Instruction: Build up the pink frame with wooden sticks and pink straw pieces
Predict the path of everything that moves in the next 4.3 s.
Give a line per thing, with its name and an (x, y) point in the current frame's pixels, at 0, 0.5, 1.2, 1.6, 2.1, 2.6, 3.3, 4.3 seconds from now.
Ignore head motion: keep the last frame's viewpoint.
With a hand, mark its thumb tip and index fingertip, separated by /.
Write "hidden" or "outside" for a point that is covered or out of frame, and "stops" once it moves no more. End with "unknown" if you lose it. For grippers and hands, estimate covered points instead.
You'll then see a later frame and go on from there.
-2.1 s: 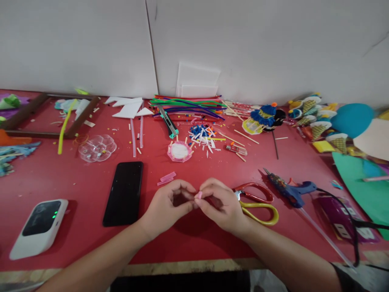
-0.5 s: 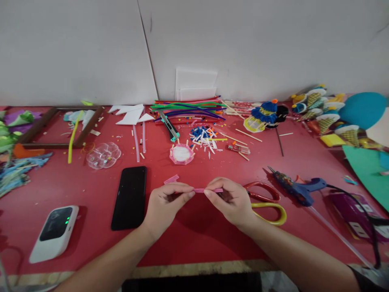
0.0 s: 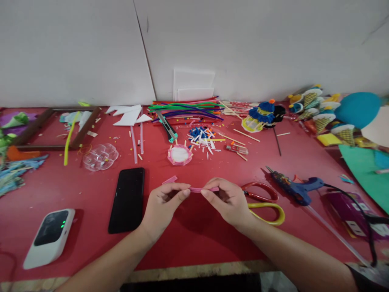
short pink straw piece: (203, 190) (205, 191) (205, 190) (207, 195) (200, 195) (202, 195) (193, 186) (197, 189)
red and yellow handled scissors: (250, 200) (250, 200) (250, 200) (250, 200) (250, 200) (250, 200) (242, 200) (242, 223)
left hand: (190, 192)/(189, 189) (194, 199)/(195, 192) (191, 195)/(195, 191) (195, 201)/(199, 203) (192, 200)/(195, 203) (195, 203)/(198, 206) (191, 195)/(191, 197) (194, 199)/(195, 200)
right hand: (202, 192)/(203, 195) (204, 190)/(207, 196) (202, 192)/(201, 194) (198, 200)/(202, 204) (198, 199)/(199, 200) (200, 198)/(200, 202) (253, 199)/(245, 193) (234, 233)/(244, 234)

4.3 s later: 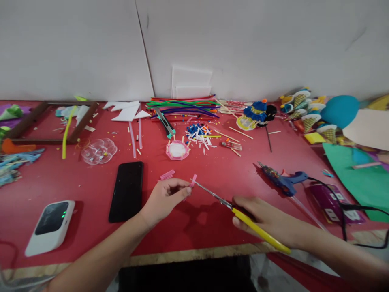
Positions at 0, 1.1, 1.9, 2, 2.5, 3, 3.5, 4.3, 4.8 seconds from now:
short pink straw piece: (193, 181) (190, 191) (175, 177) (175, 177) (167, 169) (167, 171) (171, 174) (178, 179) (167, 175)
red and yellow handled scissors: (234, 209) (231, 212) (224, 194) (221, 201) (216, 197) stops
long pink straw: hidden hidden hidden hidden hidden hidden hidden (194, 86) (185, 85)
left hand: (191, 190)/(191, 191) (192, 193)/(190, 198) (166, 167)/(163, 169) (168, 168)/(166, 170) (167, 170)/(167, 172) (169, 174)/(173, 173) (170, 186)/(181, 183) (178, 184)/(186, 179) (167, 172)/(167, 175)
right hand: (227, 219)/(236, 221) (222, 227)/(246, 228) (235, 197)/(232, 197) (215, 187)/(211, 189) (187, 168)/(187, 169) (204, 127)/(200, 128) (188, 105)/(190, 99) (185, 94)/(186, 88) (190, 101)/(191, 107)

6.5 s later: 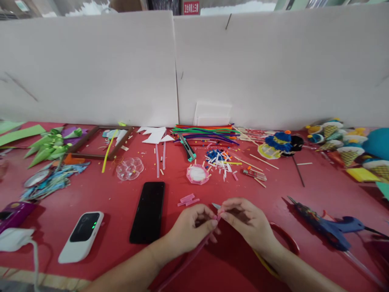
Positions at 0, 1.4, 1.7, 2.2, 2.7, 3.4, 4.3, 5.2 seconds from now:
short pink straw piece: hidden hidden hidden hidden hidden hidden (224, 250) (220, 224)
long pink straw: (194, 254) (207, 250) (207, 250) (195, 261) (202, 258) (216, 232) (242, 216) (247, 200)
left hand: (221, 221)/(213, 223) (220, 224)/(213, 225) (219, 223)/(213, 226) (213, 226)/(214, 232) (220, 229)/(218, 236) (187, 194)/(192, 198) (225, 264)/(221, 252) (226, 233)/(222, 235)
right hand: (221, 214)/(222, 210) (217, 219)/(213, 219) (219, 222)/(213, 222) (217, 223)/(213, 223) (218, 224)/(217, 226) (254, 234)/(232, 242) (237, 232)/(227, 224) (221, 219)/(220, 218)

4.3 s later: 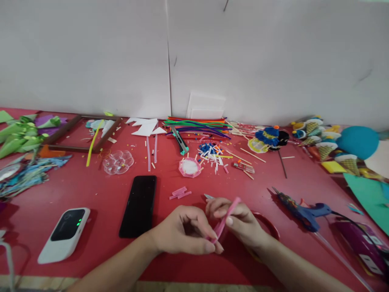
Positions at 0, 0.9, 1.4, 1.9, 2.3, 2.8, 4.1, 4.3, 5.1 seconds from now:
short pink straw piece: (214, 241) (210, 215) (208, 217) (208, 216) (206, 223) (206, 226) (205, 227) (206, 229) hidden
long pink straw: (232, 208) (237, 192) (234, 190) (232, 187) (228, 188) (231, 189) (228, 189) stops
left hand: (215, 254)/(212, 242) (217, 224)/(212, 225) (215, 220)/(209, 222) (215, 222)/(210, 223) (214, 220)/(210, 224) (215, 222)/(210, 224) (214, 222)/(210, 223) (215, 224)/(211, 224) (214, 218)/(213, 228)
right hand: (227, 223)/(218, 216) (212, 211)/(211, 210) (210, 211)/(207, 209) (204, 231)/(200, 204) (204, 231)/(198, 204) (205, 234)/(201, 208) (205, 236)/(201, 207) (209, 232)/(202, 207) (210, 226)/(199, 206)

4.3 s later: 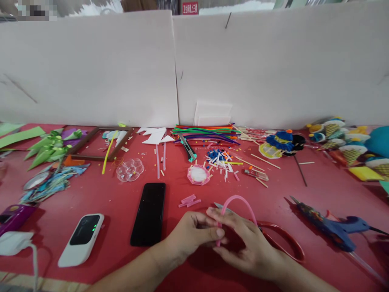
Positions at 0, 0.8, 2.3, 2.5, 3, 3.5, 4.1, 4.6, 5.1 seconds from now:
short pink straw piece: (218, 238) hidden hidden hidden (223, 217) (225, 225) (221, 214) (224, 214) (229, 225)
long pink straw: (239, 197) (239, 196) (258, 180) (262, 174) (254, 184) (244, 192) (284, 178) (276, 189) (251, 196)
left hand: (227, 234)/(224, 233) (226, 227)/(226, 238) (220, 226)/(221, 240) (222, 226)/(223, 237) (226, 223)/(224, 229) (226, 225)/(223, 224) (224, 223)/(222, 212) (220, 220)/(219, 218) (227, 233)/(227, 227)
right hand: (221, 242)/(213, 214) (222, 235)/(210, 213) (221, 219)/(221, 222) (223, 221)/(223, 224) (232, 206)/(230, 211) (231, 210)/(229, 215) (229, 206)/(230, 210) (233, 207)/(232, 209) (236, 211)/(234, 215)

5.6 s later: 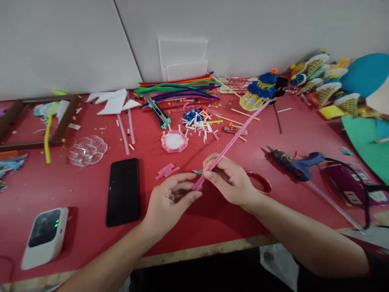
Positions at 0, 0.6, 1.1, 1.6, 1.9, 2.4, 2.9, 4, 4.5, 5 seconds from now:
short pink straw piece: (198, 185) (198, 185) (199, 184) (199, 188) (198, 190) (199, 194) (200, 194) (198, 191) (200, 189) hidden
long pink straw: (232, 142) (230, 151) (235, 150) (265, 139) (226, 149) (237, 144) (230, 152) (238, 143) (248, 140) (257, 132)
left hand: (200, 194)/(197, 178) (194, 189)/(195, 188) (193, 190)/(196, 190) (195, 194)/(195, 202) (194, 185)/(194, 188) (203, 198)/(202, 196) (204, 202)/(199, 204) (204, 196)/(195, 198) (203, 193)/(196, 199) (201, 196)/(201, 197)
right hand: (205, 172)/(205, 175) (207, 174)/(206, 178) (208, 173)/(207, 177) (205, 176)/(205, 180) (205, 177)/(205, 181) (203, 182)/(203, 186) (203, 186)/(204, 190) (201, 186)/(201, 190) (204, 183)/(205, 186) (201, 189)/(201, 192)

